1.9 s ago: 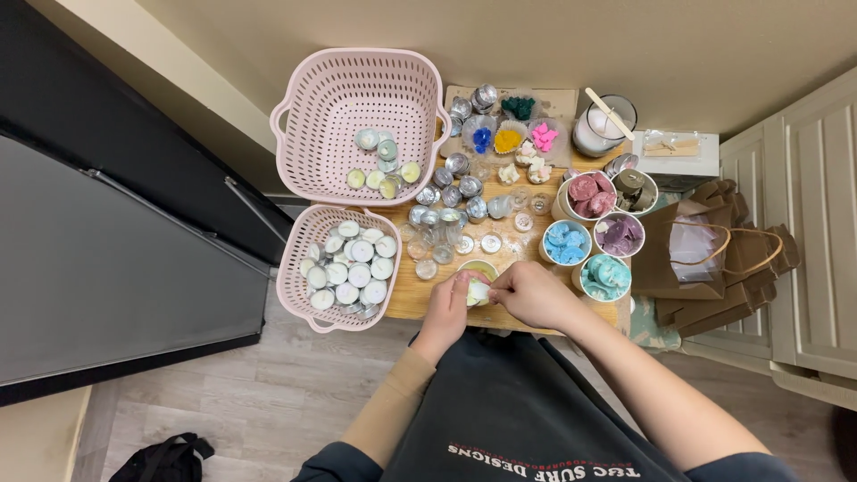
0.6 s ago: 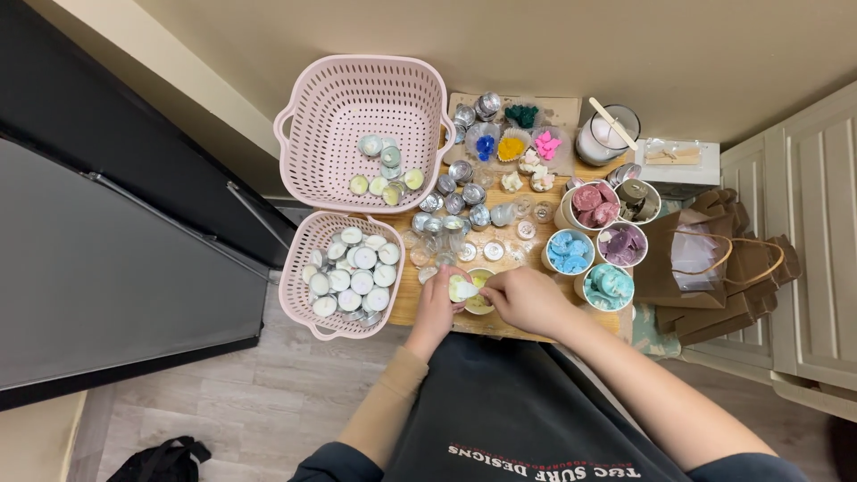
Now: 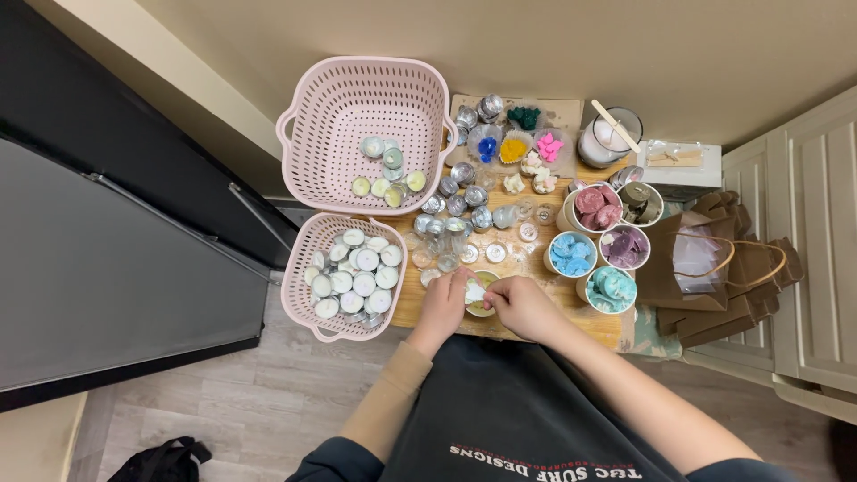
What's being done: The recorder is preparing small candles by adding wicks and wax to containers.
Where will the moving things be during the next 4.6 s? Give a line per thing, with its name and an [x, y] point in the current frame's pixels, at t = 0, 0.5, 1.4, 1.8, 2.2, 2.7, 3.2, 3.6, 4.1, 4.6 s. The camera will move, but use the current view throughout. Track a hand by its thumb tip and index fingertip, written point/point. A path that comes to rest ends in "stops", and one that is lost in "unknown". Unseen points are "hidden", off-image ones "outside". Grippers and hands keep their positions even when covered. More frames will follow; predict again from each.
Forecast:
left hand: [461, 268]/[477, 285] [463, 267]/[468, 273] [458, 258]/[478, 276] [458, 257]/[480, 274] [476, 297]/[485, 263] [473, 297]/[485, 271] [472, 300]/[484, 273] [472, 300]/[483, 276] [471, 303]/[482, 282] [473, 303]/[487, 289]
right hand: [489, 297]/[488, 305] [483, 290]/[486, 301] [481, 287]/[482, 290] [483, 283]/[482, 297] [490, 285]/[495, 299] [488, 287]/[493, 303] [489, 288]/[492, 303] [486, 292]/[492, 308] [488, 298]/[491, 300] [506, 310]/[496, 298]

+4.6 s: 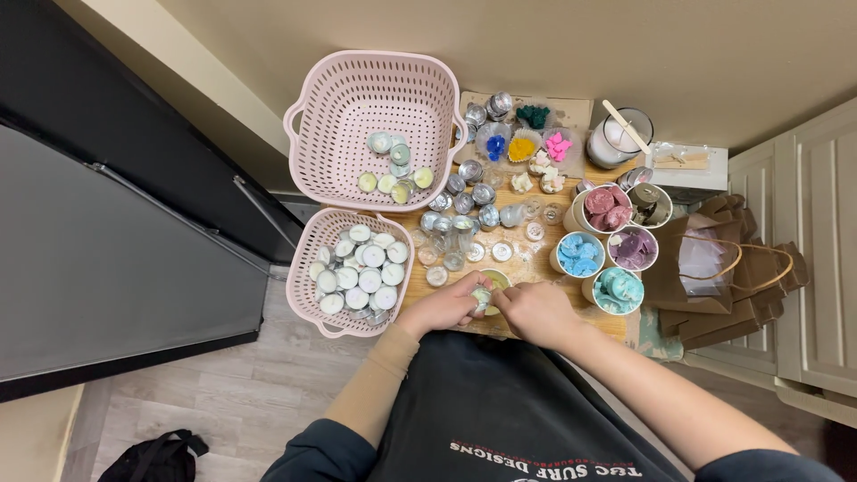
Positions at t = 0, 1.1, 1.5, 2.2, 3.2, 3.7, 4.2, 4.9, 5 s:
metal tealight tin with pale wax: [481, 300] [476, 284] [485, 287] [488, 292] [482, 272] [486, 267] [482, 261] [485, 270] [486, 271]
small metal spoon: [490, 299] [498, 273] [497, 292] hidden hidden hidden hidden [495, 269] [494, 270]
left hand: [477, 303]/[492, 290] [495, 300]/[483, 285] [497, 289]/[484, 279] [503, 298]/[497, 291] [470, 258]/[487, 263] [477, 249]/[493, 261] [475, 255]/[481, 249] [485, 257]/[488, 264] [488, 258]/[488, 266]
right hand: [511, 311]/[501, 299] [516, 290]/[517, 284] [499, 297]/[506, 303] [504, 300]/[511, 303] [500, 291]/[504, 288] [501, 280]/[506, 281] [493, 276]/[500, 282] [500, 281]/[501, 274] [502, 282]/[498, 272]

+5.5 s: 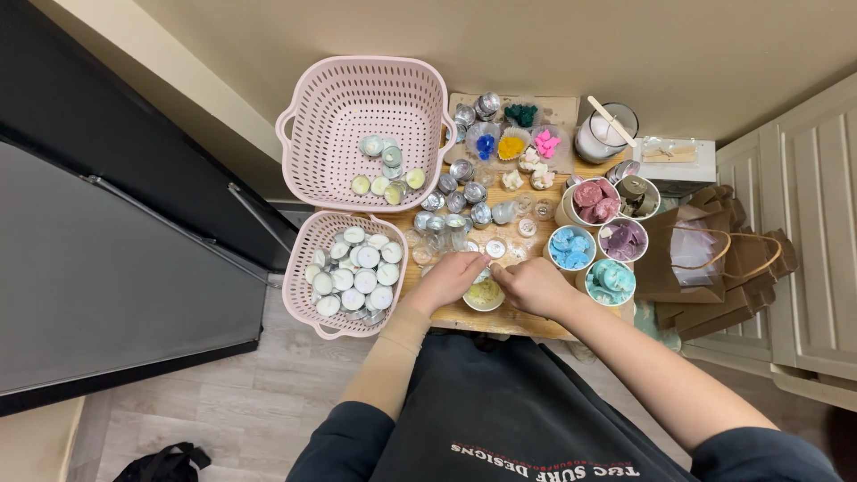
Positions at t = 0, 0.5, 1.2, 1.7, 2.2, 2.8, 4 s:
left hand: [488, 259]/[486, 269] [483, 254]/[487, 264] [470, 264]/[480, 266] [471, 263]/[479, 269] [461, 251]/[476, 274] [475, 266]/[485, 281] [474, 256]/[483, 265]
right hand: [504, 284]/[492, 266] [500, 281]/[500, 268] [503, 279]/[503, 269] [500, 289]/[498, 278] [499, 291]/[496, 278] [501, 302]/[490, 285] [508, 290]/[491, 269]

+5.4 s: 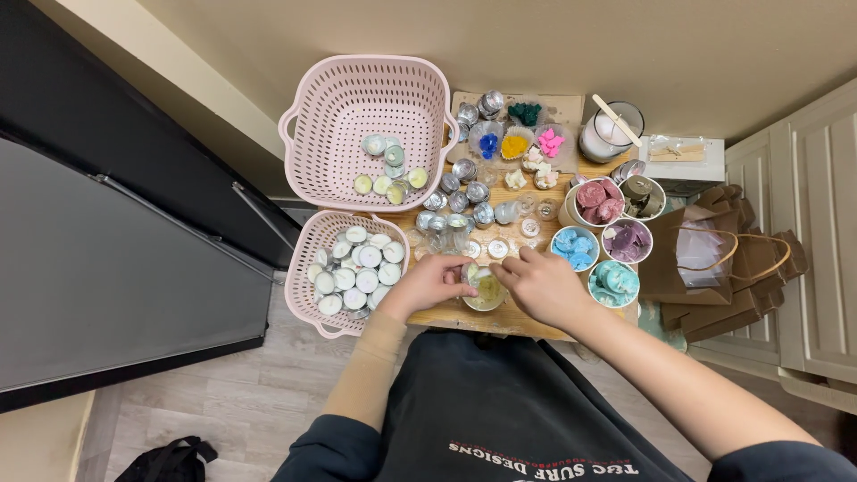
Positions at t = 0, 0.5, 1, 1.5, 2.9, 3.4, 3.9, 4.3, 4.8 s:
small metal spoon: [486, 273] [484, 274] [488, 283] [492, 282] [487, 273] [484, 278] [485, 281] [496, 282] [501, 288]
left hand: [476, 297]/[477, 271] [476, 287]/[480, 280] [474, 302]/[473, 273] [478, 295]/[479, 266] [455, 250]/[487, 251] [466, 248]/[495, 270] [462, 254]/[484, 271] [448, 263]/[469, 258] [445, 273]/[460, 258]
right hand: [514, 286]/[496, 263] [507, 295]/[488, 269] [513, 287]/[497, 277] [505, 289]/[510, 293] [495, 282]/[504, 289] [497, 283]/[495, 283] [491, 282]/[487, 279] [506, 285]/[506, 279] [528, 308]/[517, 287]

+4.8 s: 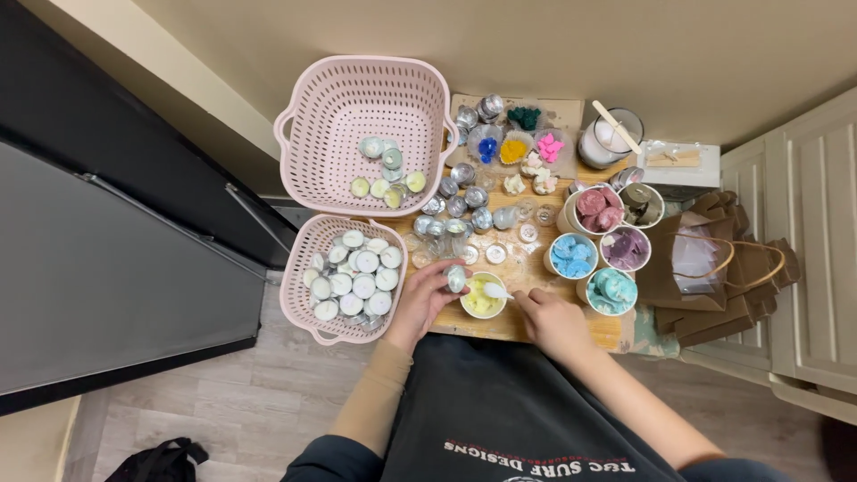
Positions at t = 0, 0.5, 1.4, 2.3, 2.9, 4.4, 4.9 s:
metal tealight tin with pale wax: [455, 278] [441, 283] hidden [437, 278] stops
small metal spoon: [501, 293] [508, 293] [507, 287] [498, 266] [489, 248] [492, 264] [494, 280]
yellow wax tealight in metal tin: [359, 186] [359, 186] [359, 186] [367, 189] [371, 170] [459, 284] [479, 287]
left hand: [445, 277]/[461, 263] [439, 297]/[435, 269] [441, 290]/[444, 261] [362, 199]/[356, 178] [373, 183]/[367, 154] [477, 285]/[463, 254] [493, 296]/[484, 268]
right hand: [528, 314]/[516, 293] [526, 313]/[521, 300] [522, 301]/[518, 301] [512, 281]/[513, 285] [502, 262]/[501, 266] [506, 269]/[508, 267] [506, 289]/[516, 285]

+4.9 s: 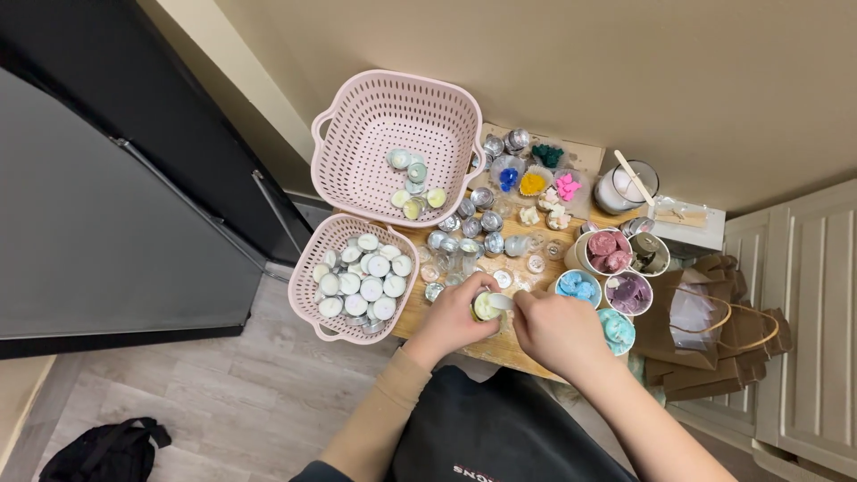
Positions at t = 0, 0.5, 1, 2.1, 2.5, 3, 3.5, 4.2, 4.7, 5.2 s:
yellow wax tealight in metal tin: [486, 307] [487, 313] [485, 309] [475, 296] [472, 296] [469, 298] [489, 311] [492, 312] [488, 307] [487, 316]
left hand: [500, 318]/[495, 289] [498, 322]/[496, 307] [495, 318]/[495, 305] [487, 313]/[486, 289] [489, 310]/[483, 290] [486, 312]/[481, 293] [499, 323]/[497, 305] [503, 323]/[501, 311] [502, 320]/[499, 299] [493, 326]/[494, 308]
right hand: [514, 313]/[524, 311] [522, 331]/[523, 330] [504, 319]/[502, 316] [497, 326]/[518, 327] [518, 323]/[522, 321] [508, 321]/[522, 322] [522, 324]/[522, 315] [513, 333]/[505, 331] [520, 319]/[519, 307] [511, 321]/[508, 321]

